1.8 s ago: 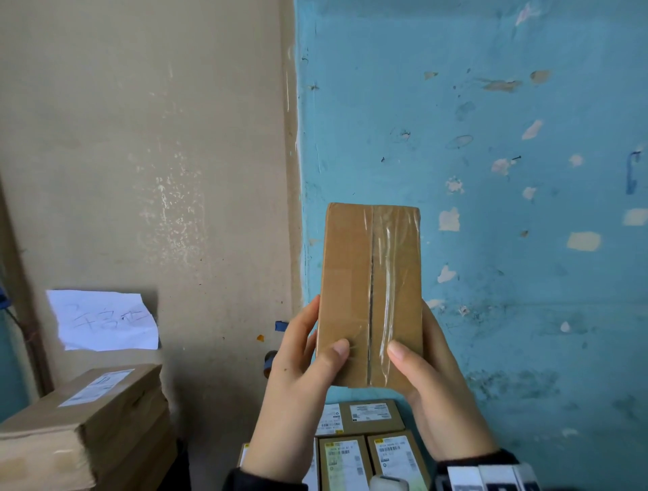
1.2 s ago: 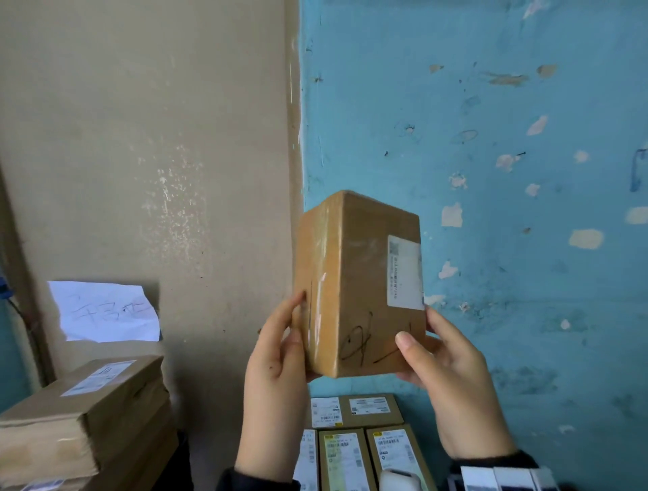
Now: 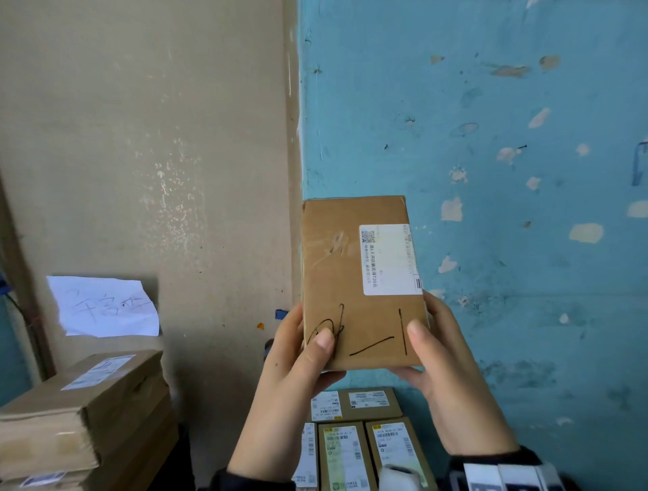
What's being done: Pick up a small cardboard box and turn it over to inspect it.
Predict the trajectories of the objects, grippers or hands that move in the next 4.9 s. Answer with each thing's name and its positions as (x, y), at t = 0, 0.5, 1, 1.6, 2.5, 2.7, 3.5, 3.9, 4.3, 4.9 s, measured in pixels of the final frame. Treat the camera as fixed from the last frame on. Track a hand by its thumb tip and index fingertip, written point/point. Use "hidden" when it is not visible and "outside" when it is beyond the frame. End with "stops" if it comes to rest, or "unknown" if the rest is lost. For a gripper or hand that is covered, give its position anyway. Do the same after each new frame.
small taped cardboard box: (363, 282) (372, 276) (361, 295) (366, 296) (367, 284) (377, 274) (369, 316) (367, 317) (365, 320) (370, 318)
left hand: (336, 337)/(332, 300) (319, 343)/(328, 288) (330, 331)/(320, 289) (337, 332)/(324, 281) (325, 327)/(306, 275) (333, 319)/(309, 280) (351, 344)/(317, 283) (344, 336)/(315, 280) (348, 348)/(317, 283) (343, 355)/(311, 292)
right hand: (412, 340)/(399, 287) (486, 344)/(398, 284) (406, 347)/(380, 297) (416, 330)/(384, 293) (403, 349)/(395, 280) (394, 335)/(400, 285) (398, 354)/(387, 289) (383, 344)/(387, 299) (400, 362)/(385, 304) (409, 358)/(404, 288)

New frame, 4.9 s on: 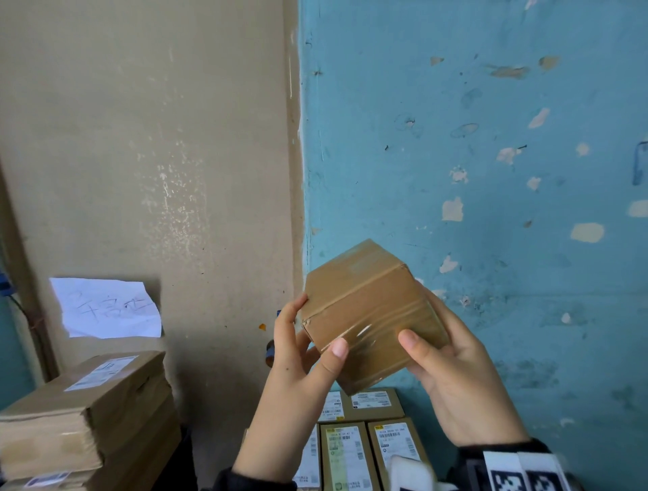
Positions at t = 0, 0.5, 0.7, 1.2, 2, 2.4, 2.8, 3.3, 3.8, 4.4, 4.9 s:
small taped cardboard box: (373, 316) (360, 317) (358, 318) (369, 309) (440, 412) (349, 449) outside outside outside outside outside
left hand: (346, 352)/(314, 291) (308, 338)/(306, 312) (310, 335)/(321, 315) (352, 344)/(332, 326) (402, 440)/(378, 414) (326, 483)/(306, 460) outside outside outside outside outside
right hand: (411, 355)/(405, 287) (406, 360)/(397, 295) (416, 338)/(398, 293) (394, 367)/(399, 305) (475, 480)/(444, 399) (370, 489)/(372, 429) outside outside outside outside outside

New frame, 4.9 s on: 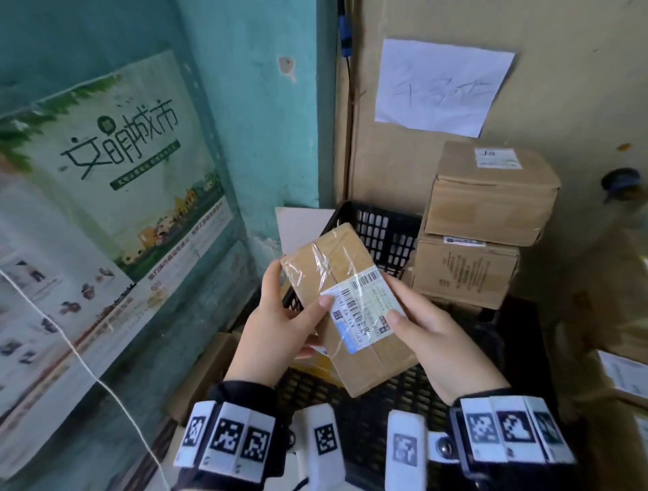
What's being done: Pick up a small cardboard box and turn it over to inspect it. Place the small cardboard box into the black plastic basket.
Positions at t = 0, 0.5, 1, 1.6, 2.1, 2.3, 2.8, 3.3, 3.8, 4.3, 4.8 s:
small taped cardboard box: (351, 309) (341, 363) (333, 393) (324, 404) (319, 409) (317, 406) (317, 397) (315, 400) (323, 401) (323, 401) hidden
left hand: (331, 296)/(295, 258) (297, 332)/(276, 340) (301, 361)/(289, 363) (296, 377)/(285, 370) (304, 391)/(291, 386) (303, 379)/(293, 376) (297, 368)/(295, 373) (291, 371)/(293, 374) (302, 351)/(306, 347) (384, 295)/(385, 283) outside
right hand: (384, 313)/(373, 276) (363, 348)/(366, 335) (356, 377)/(367, 362) (334, 383)/(357, 402) (330, 399)/(339, 408) (333, 403)/(339, 412) (335, 394)/(342, 401) (334, 391)/(341, 396) (355, 355)/(355, 357) (443, 302)/(431, 300) outside

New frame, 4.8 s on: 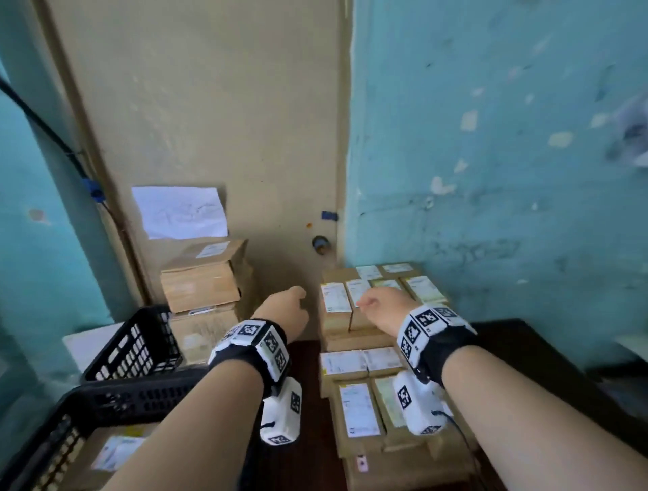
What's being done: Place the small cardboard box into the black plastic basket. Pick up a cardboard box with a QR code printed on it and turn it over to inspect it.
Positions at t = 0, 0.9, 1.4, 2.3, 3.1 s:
cardboard box with printed QR code: hidden (437, 346) (437, 346) (439, 343) (447, 336)
left hand: (299, 306)/(301, 291) (394, 280)/(396, 270) (380, 287)/(379, 280) (424, 342)/(396, 337) (431, 336)/(420, 332)
right hand: (366, 302)/(358, 307) (448, 283)/(439, 281) (433, 280)/(425, 280) (448, 336)/(455, 336) (456, 341)/(454, 337)

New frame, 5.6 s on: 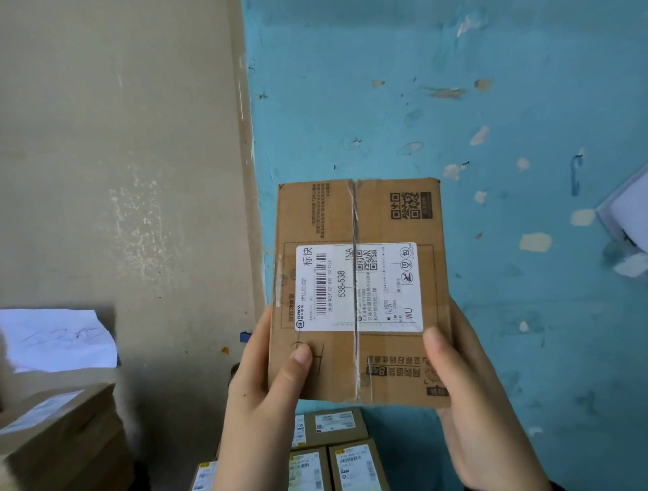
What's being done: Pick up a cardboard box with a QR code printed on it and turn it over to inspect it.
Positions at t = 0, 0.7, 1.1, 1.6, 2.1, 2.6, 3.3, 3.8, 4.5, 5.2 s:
cardboard box with printed QR code: (359, 292) (346, 295) (355, 304) (351, 317) (326, 305) (332, 299) (339, 314) (343, 314) (333, 313) (313, 321)
left hand: (313, 367)/(290, 300) (283, 342)/(276, 305) (319, 378)/(308, 324) (347, 379)/(321, 333) (301, 357)/(306, 334) (252, 355)/(268, 331) (289, 363)/(281, 330) (303, 393)/(280, 326) (298, 402)/(277, 329) (269, 387)/(259, 349)
right hand: (441, 343)/(411, 275) (423, 370)/(382, 316) (387, 363)/(383, 309) (362, 392)/(359, 339) (383, 349)/(373, 318) (378, 351)/(386, 308) (384, 377)/(386, 336) (415, 399)/(391, 314) (391, 402)/(376, 319) (399, 401)/(374, 328)

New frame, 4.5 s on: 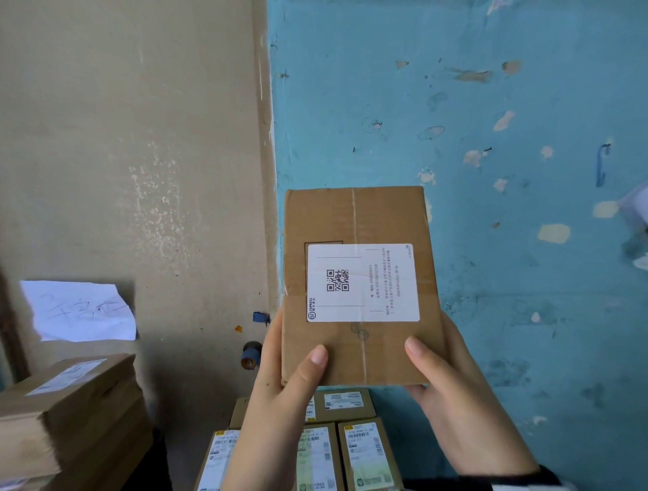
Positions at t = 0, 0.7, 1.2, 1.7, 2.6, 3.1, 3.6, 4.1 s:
cardboard box with printed QR code: (360, 285) (340, 293) (337, 303) (321, 320) (267, 351) (297, 368) (337, 408) (339, 408)
left hand: (328, 366)/(302, 301) (298, 352)/(285, 320) (258, 357)/(255, 327) (300, 404)/(278, 329) (211, 436)/(256, 374) (263, 461)/(273, 400) outside/(284, 379) outside/(282, 373)
right hand: (420, 366)/(399, 295) (428, 366)/(397, 304) (391, 380)/(365, 327) (348, 401)/(349, 325) (318, 472)/(311, 351) outside/(347, 349) (348, 487)/(362, 393) (352, 483)/(364, 377)

